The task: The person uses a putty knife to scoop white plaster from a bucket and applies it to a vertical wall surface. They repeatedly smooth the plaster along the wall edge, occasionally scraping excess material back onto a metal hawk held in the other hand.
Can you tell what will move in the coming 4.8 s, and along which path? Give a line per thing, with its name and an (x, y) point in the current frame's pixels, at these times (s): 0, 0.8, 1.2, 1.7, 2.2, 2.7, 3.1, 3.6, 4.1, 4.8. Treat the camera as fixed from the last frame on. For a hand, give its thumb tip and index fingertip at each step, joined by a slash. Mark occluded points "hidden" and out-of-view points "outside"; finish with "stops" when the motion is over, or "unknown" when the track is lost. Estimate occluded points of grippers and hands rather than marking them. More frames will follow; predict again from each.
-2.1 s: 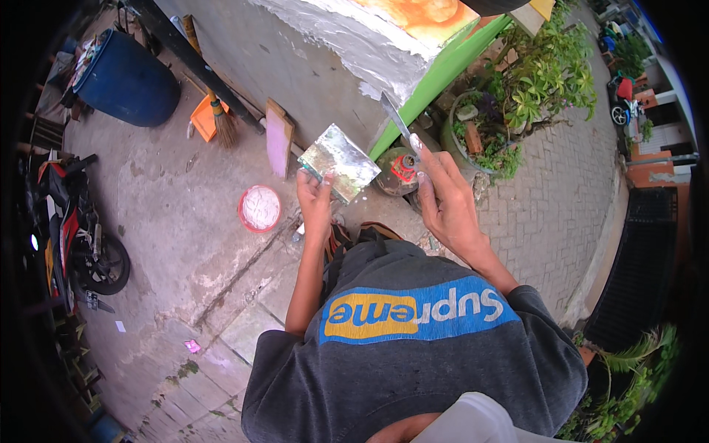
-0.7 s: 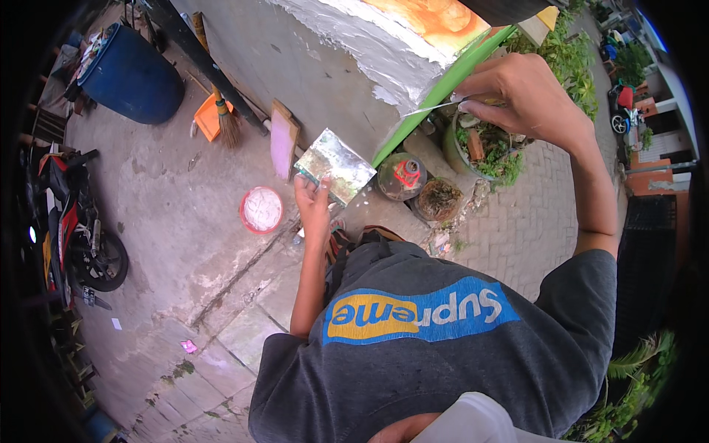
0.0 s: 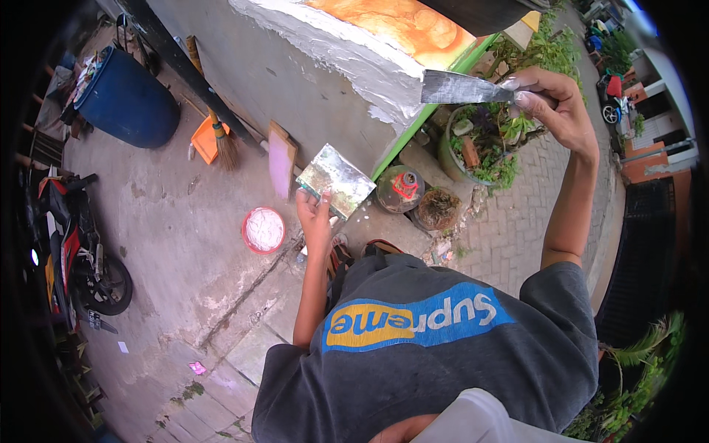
putty knife with yellow handle: (487, 92) (419, 141) (451, 110) (418, 137) (447, 107) (457, 107) (460, 105) (469, 94) (480, 93) (474, 83)
left hand: (326, 191)/(317, 182) (316, 192)/(305, 177) (315, 189)/(305, 173) (313, 193)/(304, 178) (315, 191)/(306, 177) (316, 189)/(309, 177) stops
right hand: (518, 99)/(507, 87) (449, 169)/(438, 145) (477, 140)/(470, 116) (439, 158)/(435, 140) (475, 137)/(472, 115) (477, 141)/(478, 111) (478, 133)/(479, 108) (490, 113)/(486, 89) (501, 113)/(496, 92) (497, 104)/(494, 87)

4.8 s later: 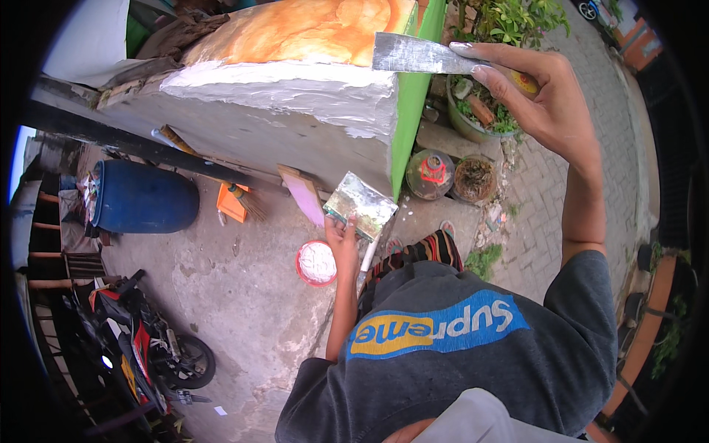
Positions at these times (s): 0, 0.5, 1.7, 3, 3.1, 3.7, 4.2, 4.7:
putty knife with yellow handle: (452, 61) (466, 67) (407, 121) (394, 162) (395, 163) (407, 157) (404, 157) (425, 200)
right hand: (486, 75)/(474, 56) (498, 88)/(481, 61) (421, 150)/(416, 122) (405, 178)/(404, 154) (406, 181)/(405, 157) (415, 180)/(412, 155) (418, 179)/(413, 157) (448, 210)/(443, 185)

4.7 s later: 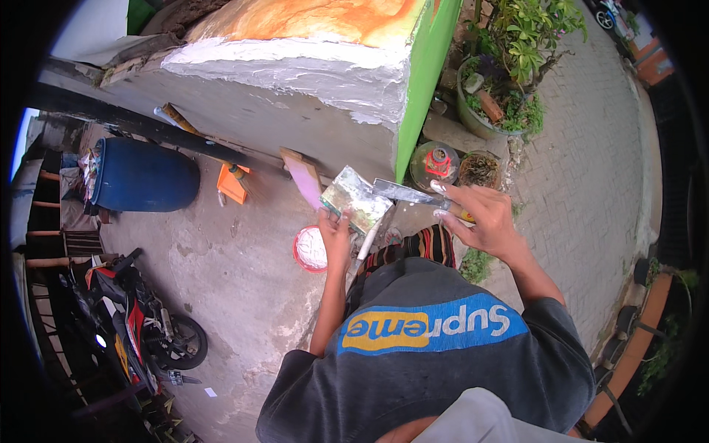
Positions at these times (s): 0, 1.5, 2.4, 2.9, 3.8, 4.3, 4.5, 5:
putty knife with yellow handle: (425, 199) (440, 218) (398, 312) (387, 267) (216, 194) (245, 126) (239, 98) (219, 117)
rectangular metal hawk plate: (356, 199) (359, 289) (376, 302) (359, 360) (182, 277) (196, 228) (201, 210) (208, 152)
left hand: (349, 210)/(335, 197) (339, 289)/(340, 269) (368, 306)/(364, 298) (358, 372)/(359, 363) (176, 281)/(179, 273) (184, 230)/(191, 222) (189, 210)/(198, 199) (197, 141)/(213, 136)
right hand: (449, 211)/(446, 184) (461, 214)/(449, 205) (411, 298)/(402, 299) (396, 264)/(388, 270) (222, 206)/(224, 194) (235, 157)/(251, 134) (231, 138)/(240, 119) (206, 154)/(211, 133)

